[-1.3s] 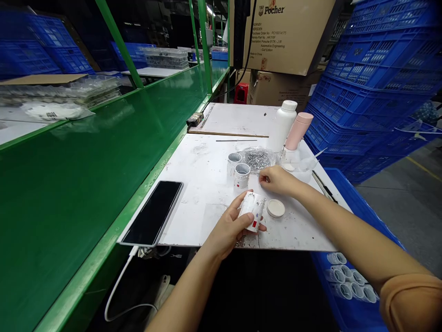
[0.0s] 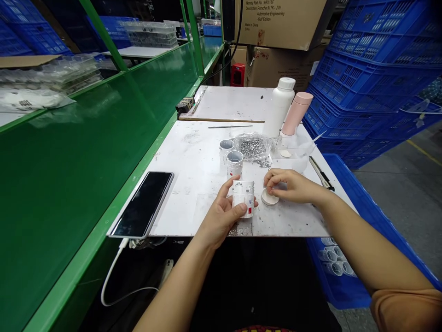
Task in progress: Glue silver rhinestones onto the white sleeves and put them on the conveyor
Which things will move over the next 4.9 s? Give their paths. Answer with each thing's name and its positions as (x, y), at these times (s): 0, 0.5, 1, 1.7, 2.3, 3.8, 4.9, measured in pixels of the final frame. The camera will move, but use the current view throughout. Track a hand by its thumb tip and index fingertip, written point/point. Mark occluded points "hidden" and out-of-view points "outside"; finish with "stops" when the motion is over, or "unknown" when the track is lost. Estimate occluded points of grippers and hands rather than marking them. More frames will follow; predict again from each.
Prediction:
white sleeve with red mark: (243, 199) (243, 199) (244, 199) (243, 198) (245, 211) (253, 216) (254, 218)
small silver rhinestone: (269, 193) (269, 193) (268, 193) (280, 172) (260, 208) (267, 214) (268, 215)
left hand: (249, 204)/(238, 177) (250, 205)/(239, 177) (249, 205)/(239, 178) (246, 208)/(236, 175) (246, 227)/(241, 189) (249, 233)/(251, 197) (250, 235)/(251, 197)
right hand: (272, 193)/(270, 195) (272, 193)/(269, 196) (273, 193)/(269, 197) (277, 178)/(279, 178) (260, 208)/(261, 210) (266, 218)/(275, 219) (268, 217)/(277, 221)

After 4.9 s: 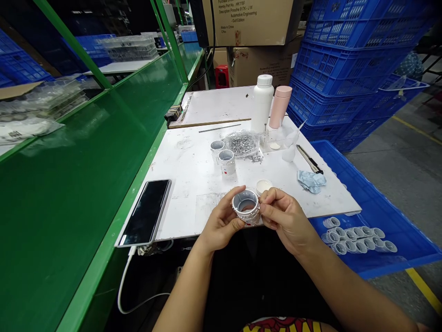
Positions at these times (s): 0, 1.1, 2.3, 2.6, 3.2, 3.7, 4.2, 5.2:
white sleeve with red mark: (247, 207) (240, 199) (239, 198) (240, 198) (238, 196) (237, 194) (235, 190) (236, 191)
small silver rhinestone: hidden hidden (259, 157) (263, 155) (258, 166) (261, 168) (262, 183) (262, 183)
left hand: (246, 223)/(243, 189) (243, 204)/(231, 175) (239, 203)/(231, 176) (240, 202)/(232, 176) (238, 200)/(231, 174) (237, 198)/(229, 174) (236, 194)/(227, 173) (237, 194)/(229, 173)
right hand: (259, 205)/(268, 208) (268, 167)/(262, 161) (260, 158)/(262, 158) (265, 154)/(266, 156) (261, 168)/(260, 169) (266, 167)/(264, 171) (266, 183)/(266, 188) (266, 183)/(265, 188)

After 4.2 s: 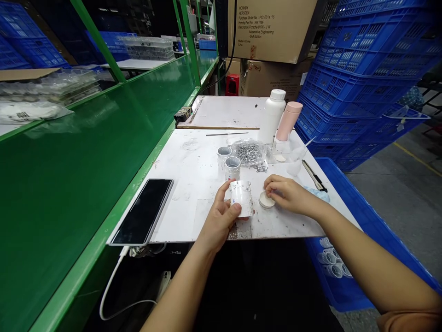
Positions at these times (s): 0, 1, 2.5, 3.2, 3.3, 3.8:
small silver rhinestone: (267, 195) (266, 195) (251, 197) (252, 198) stops
left hand: (243, 203)/(233, 180) (243, 204)/(235, 180) (226, 191)/(243, 199) (228, 192)/(245, 199) (228, 192)/(245, 200) (232, 193)/(246, 199)
right hand: (271, 195)/(270, 200) (271, 195)/(269, 200) (257, 195)/(252, 201) (255, 196)/(259, 200) (255, 196)/(258, 202) (255, 199)/(258, 203)

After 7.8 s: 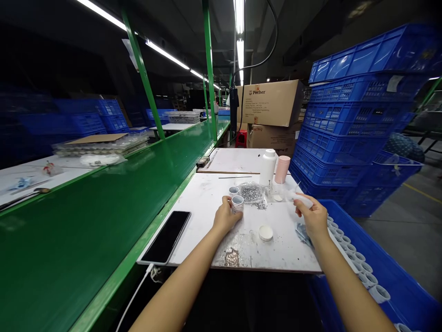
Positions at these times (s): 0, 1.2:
white sleeve with red mark: (238, 206) (240, 224)
translucent glue squeeze bottle: (303, 200) (279, 221)
left hand: (241, 213)/(232, 201) (245, 226)/(233, 208)
right hand: (295, 200)/(297, 195) (279, 218)/(271, 216)

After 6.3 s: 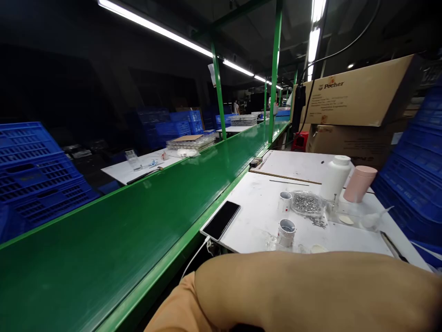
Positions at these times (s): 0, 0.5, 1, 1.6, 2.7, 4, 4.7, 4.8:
white sleeve with red mark: (286, 233) (286, 233) (289, 237) (292, 242) (291, 242) (284, 236) stops
translucent glue squeeze bottle: hidden outside (353, 234) (339, 233) (334, 232) (331, 231) (326, 229) (326, 229)

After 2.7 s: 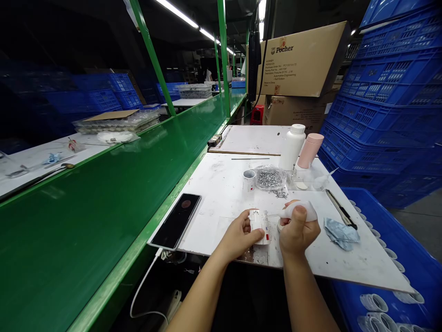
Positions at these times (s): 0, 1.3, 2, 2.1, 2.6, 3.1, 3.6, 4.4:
white sleeve with red mark: (259, 227) (251, 224) (252, 223) (252, 224) (253, 220) (254, 225) (254, 225) (251, 221)
translucent glue squeeze bottle: (300, 211) (298, 211) (293, 210) (293, 210) (315, 211) (305, 212) (298, 211) (315, 212)
left hand: (266, 232)/(263, 215) (254, 222)/(257, 214) (255, 221)/(257, 212) (255, 221)/(257, 212) (250, 220)/(252, 208) (256, 224)/(256, 212) (256, 226)/(255, 210) (250, 219)/(253, 208)
right hand: (301, 206)/(286, 209) (299, 208)/(284, 206) (290, 205)/(278, 204) (290, 205)/(278, 204) (319, 206)/(301, 204) (308, 207)/(291, 205) (298, 206)/(282, 205) (320, 207)/(301, 205)

